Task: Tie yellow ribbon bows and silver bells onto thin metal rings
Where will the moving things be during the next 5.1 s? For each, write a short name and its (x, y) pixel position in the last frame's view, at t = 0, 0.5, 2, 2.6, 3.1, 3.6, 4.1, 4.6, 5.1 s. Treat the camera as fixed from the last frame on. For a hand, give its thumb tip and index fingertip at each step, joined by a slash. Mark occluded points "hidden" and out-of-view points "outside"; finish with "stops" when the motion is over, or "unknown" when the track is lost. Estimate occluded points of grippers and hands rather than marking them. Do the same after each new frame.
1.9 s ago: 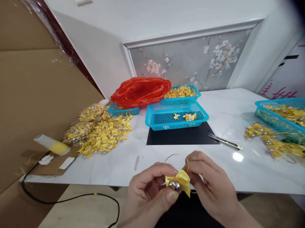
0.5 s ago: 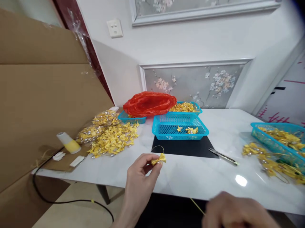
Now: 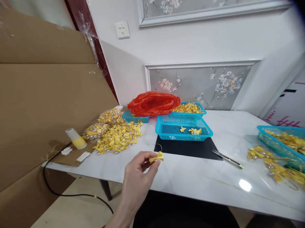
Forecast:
metal ring with yellow bow and silver bell: (157, 157) (179, 167) (179, 165) (179, 167) (181, 166) (182, 166) (184, 168) stops
needle with yellow thread: hidden (196, 197) (187, 175) (187, 175) (186, 171) (188, 174) (188, 174) (189, 182) (186, 183)
left hand: (160, 160)/(159, 157) (177, 172)/(177, 164) (179, 170)/(178, 163) (178, 172)/(180, 166) (178, 170)/(181, 168) (175, 169)/(183, 169) (176, 173)/(187, 174) (176, 175)/(188, 174) (178, 176)/(189, 177)

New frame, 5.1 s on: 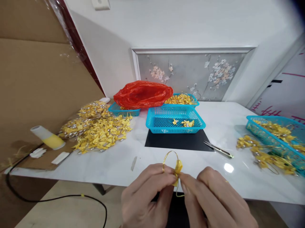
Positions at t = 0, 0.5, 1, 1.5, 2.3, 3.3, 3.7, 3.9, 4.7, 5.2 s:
metal ring with yellow bow and silver bell: (177, 170) (176, 174) (181, 180) (182, 178) (182, 176) (184, 175) (182, 174) (182, 176) (183, 181) (184, 179)
needle with yellow thread: (178, 189) (175, 195) (179, 172) (189, 167) hidden hidden (200, 186) hidden hidden hidden
left hand: (168, 179)/(181, 182) (170, 180)/(178, 180) (175, 180)/(178, 184) (178, 175)/(178, 181) (179, 173)/(176, 184) (175, 174)/(179, 173) (172, 176)/(183, 174) (173, 176)/(183, 178) (182, 181)/(185, 180) (181, 187)/(182, 181)
right hand: (189, 178)/(183, 181) (187, 188)/(182, 193) (186, 168)/(188, 165) (178, 175)/(182, 176) (228, 135)/(230, 140) (219, 153)/(221, 152) (186, 181)/(183, 181) (187, 183)/(183, 188) (182, 177)/(177, 186) (186, 175)/(186, 187)

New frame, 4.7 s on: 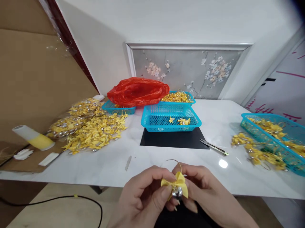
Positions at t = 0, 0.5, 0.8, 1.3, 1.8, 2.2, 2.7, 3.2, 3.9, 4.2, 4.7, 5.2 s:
metal ring with yellow bow and silver bell: (176, 184) (177, 181) (178, 184) (177, 188) (173, 175) (174, 178) (174, 184) (176, 190) (176, 189) (176, 185) (175, 180) (173, 178)
needle with yellow thread: hidden hidden hidden hidden hidden hidden (187, 172) (181, 171) (186, 173) (188, 174) (193, 176) hidden
left hand: (175, 184)/(178, 183) (174, 190)/(175, 183) (176, 186)/(175, 185) (177, 192)/(175, 193) (170, 178)/(171, 180) (170, 179)/(171, 183) (172, 182)/(175, 183) (173, 191)/(176, 193) (172, 189)/(175, 193) (172, 188)/(176, 189) (172, 180)/(176, 186) (173, 190)/(174, 174)
right hand: (175, 179)/(170, 188) (179, 176)/(179, 189) (183, 175)/(178, 188) (180, 175)/(180, 189) (182, 170)/(177, 165) (181, 169)/(186, 180) (188, 171)/(183, 171) (186, 157)/(185, 165) (188, 157)/(186, 158) (177, 199)/(179, 192) (176, 187)/(178, 187) (180, 171)/(184, 190)

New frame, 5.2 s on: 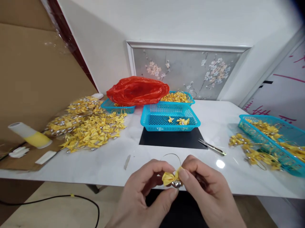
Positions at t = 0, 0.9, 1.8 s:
left hand: (173, 188)/(174, 173) (169, 173)/(168, 170) (183, 185)/(170, 166)

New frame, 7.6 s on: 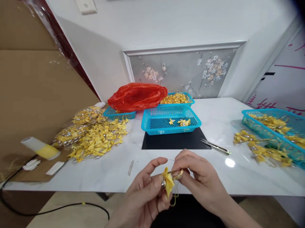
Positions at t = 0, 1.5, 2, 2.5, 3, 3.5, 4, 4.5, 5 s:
metal ring with yellow bow and silver bell: (170, 180) (184, 167) (174, 165) (178, 164) (173, 164) (174, 164) (174, 167) (177, 172) (174, 175)
left hand: (165, 176)/(166, 161) (158, 172)/(158, 158) (167, 158)/(167, 170) (167, 159)/(168, 159) (175, 170)/(160, 153) (181, 170)/(168, 154) (175, 173)/(167, 162) (176, 179)/(179, 173) (177, 187)/(175, 177)
right hand: (174, 171)/(172, 180) (179, 136)/(178, 150) (174, 148)/(171, 147) (184, 158)/(184, 175) (183, 165)/(185, 180) (183, 166)/(186, 186) (182, 162)/(188, 185) (180, 165)/(189, 189) (179, 167)/(189, 191)

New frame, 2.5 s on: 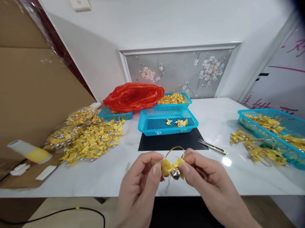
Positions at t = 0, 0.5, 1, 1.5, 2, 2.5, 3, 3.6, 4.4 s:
metal ring with yellow bow and silver bell: (173, 168) (169, 167) (170, 168) (170, 171) (173, 176) (169, 180) (167, 180) (169, 180) (158, 164)
needle with yellow thread: hidden hidden hidden hidden hidden hidden (183, 169) (175, 169) (162, 169)
left hand: (162, 163)/(164, 163) (171, 174)/(155, 156) (176, 174)/(163, 157) (171, 178)/(162, 166) (172, 184)/(174, 178) (173, 193)/(170, 182) (169, 185)/(163, 175) (172, 187)/(165, 176) (157, 172)/(155, 158)
right hand: (180, 162)/(180, 179) (179, 169)/(181, 185) (179, 170)/(183, 191) (178, 166)/(184, 190) (176, 169)/(185, 194) (175, 172)/(185, 197) (190, 172)/(181, 162) (179, 177)/(172, 183) (173, 174)/(164, 179)

